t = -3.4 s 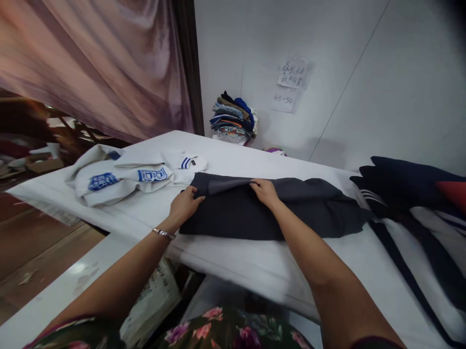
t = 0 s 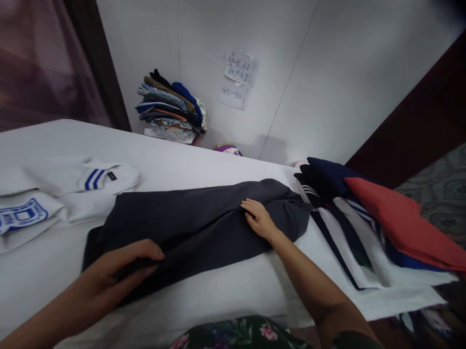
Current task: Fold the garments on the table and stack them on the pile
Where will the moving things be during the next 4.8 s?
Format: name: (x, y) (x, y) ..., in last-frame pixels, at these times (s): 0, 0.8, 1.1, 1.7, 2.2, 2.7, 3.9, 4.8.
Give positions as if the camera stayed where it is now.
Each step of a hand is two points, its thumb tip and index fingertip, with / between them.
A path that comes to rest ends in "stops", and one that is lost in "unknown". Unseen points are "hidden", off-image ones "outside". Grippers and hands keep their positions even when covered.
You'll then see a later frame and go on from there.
dark gray garment: (215, 228) (216, 228) (199, 230) (196, 226) (203, 230) (210, 229) (231, 227) (233, 225)
left hand: (151, 258)/(157, 253) (148, 265)/(156, 242) (149, 246)/(154, 242) (152, 209)/(152, 209) (159, 209)/(160, 196) (165, 226)/(167, 214) (144, 209)/(136, 203) (151, 234)/(152, 207)
right hand: (247, 213)/(238, 205) (159, 229)/(160, 225) (188, 175)/(185, 178) (189, 170)/(182, 169) (164, 231)/(160, 220) (222, 210)/(224, 201) stops

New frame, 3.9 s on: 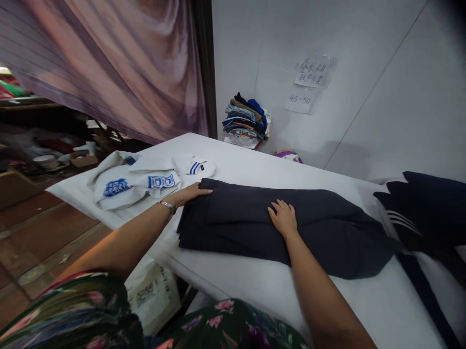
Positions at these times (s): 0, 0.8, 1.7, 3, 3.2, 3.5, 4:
dark gray garment: (273, 225) (275, 224) (266, 222) (253, 217) (252, 212) (260, 210) (266, 206)
left hand: (214, 190)/(211, 185) (215, 208)/(218, 190) (215, 211)/(225, 200) unknown
right hand: (270, 208)/(271, 203) (270, 208)/(270, 203) (269, 207)/(269, 203) (325, 218)/(319, 209) (379, 251)/(376, 242) (366, 248)/(376, 244) (375, 248)/(375, 240)

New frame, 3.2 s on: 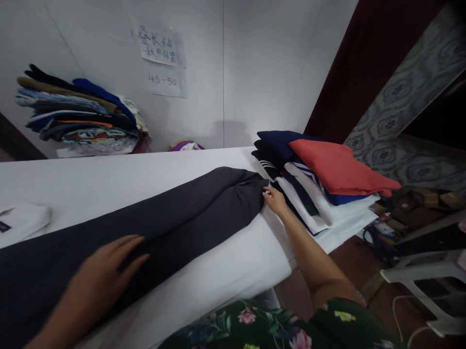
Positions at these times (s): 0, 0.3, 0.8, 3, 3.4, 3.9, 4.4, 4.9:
dark gray garment: (149, 238) (163, 227) (166, 219) (147, 228) (147, 231) (147, 230) (147, 232) (146, 236)
left hand: (146, 256)/(154, 239) (196, 255)/(203, 240) (190, 234)/(195, 233) (187, 198)/(190, 196) (189, 226)/(198, 225) (189, 227)/(198, 225) (188, 230)/(193, 229) (193, 212)/(191, 198)
right hand: (263, 193)/(261, 188) (258, 196)/(262, 189) (261, 193)/(260, 188) (230, 181)/(230, 180) (235, 183)/(234, 182) (241, 181)/(232, 173) (249, 194)/(241, 192) (243, 188)/(238, 185)

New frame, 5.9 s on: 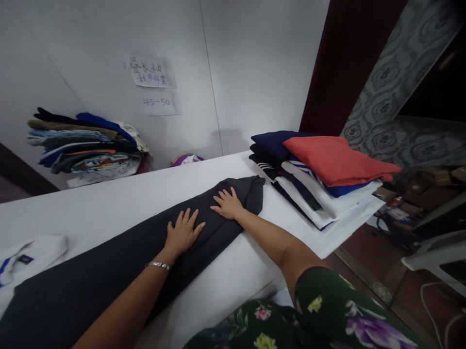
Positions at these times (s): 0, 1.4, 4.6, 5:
dark gray garment: (159, 252) (172, 254) (225, 214) (222, 210)
left hand: (202, 224)/(197, 211) (187, 239)/(178, 228) (241, 169)/(238, 171) (211, 197)/(208, 190)
right hand: (211, 206)/(214, 196) (187, 232)/(189, 215) unknown

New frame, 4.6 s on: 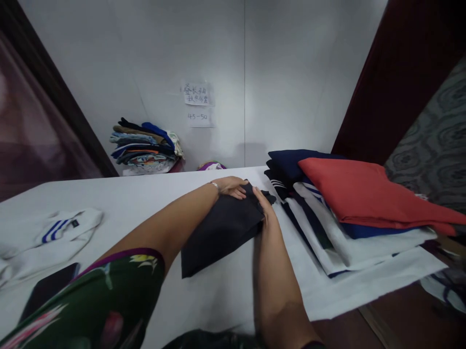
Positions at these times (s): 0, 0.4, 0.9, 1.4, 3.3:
left hand: (249, 183)/(247, 184) (212, 205)/(213, 197) (239, 224)/(238, 210) (226, 209)/(228, 202) (205, 216)/(209, 216)

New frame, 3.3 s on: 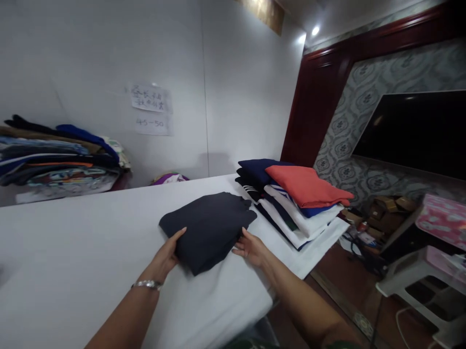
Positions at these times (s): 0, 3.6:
dark gray garment: (209, 228) (271, 162)
left hand: (188, 230)/(190, 231) (185, 256)/(189, 256)
right hand: (242, 228)/(236, 232) (264, 163)/(266, 159)

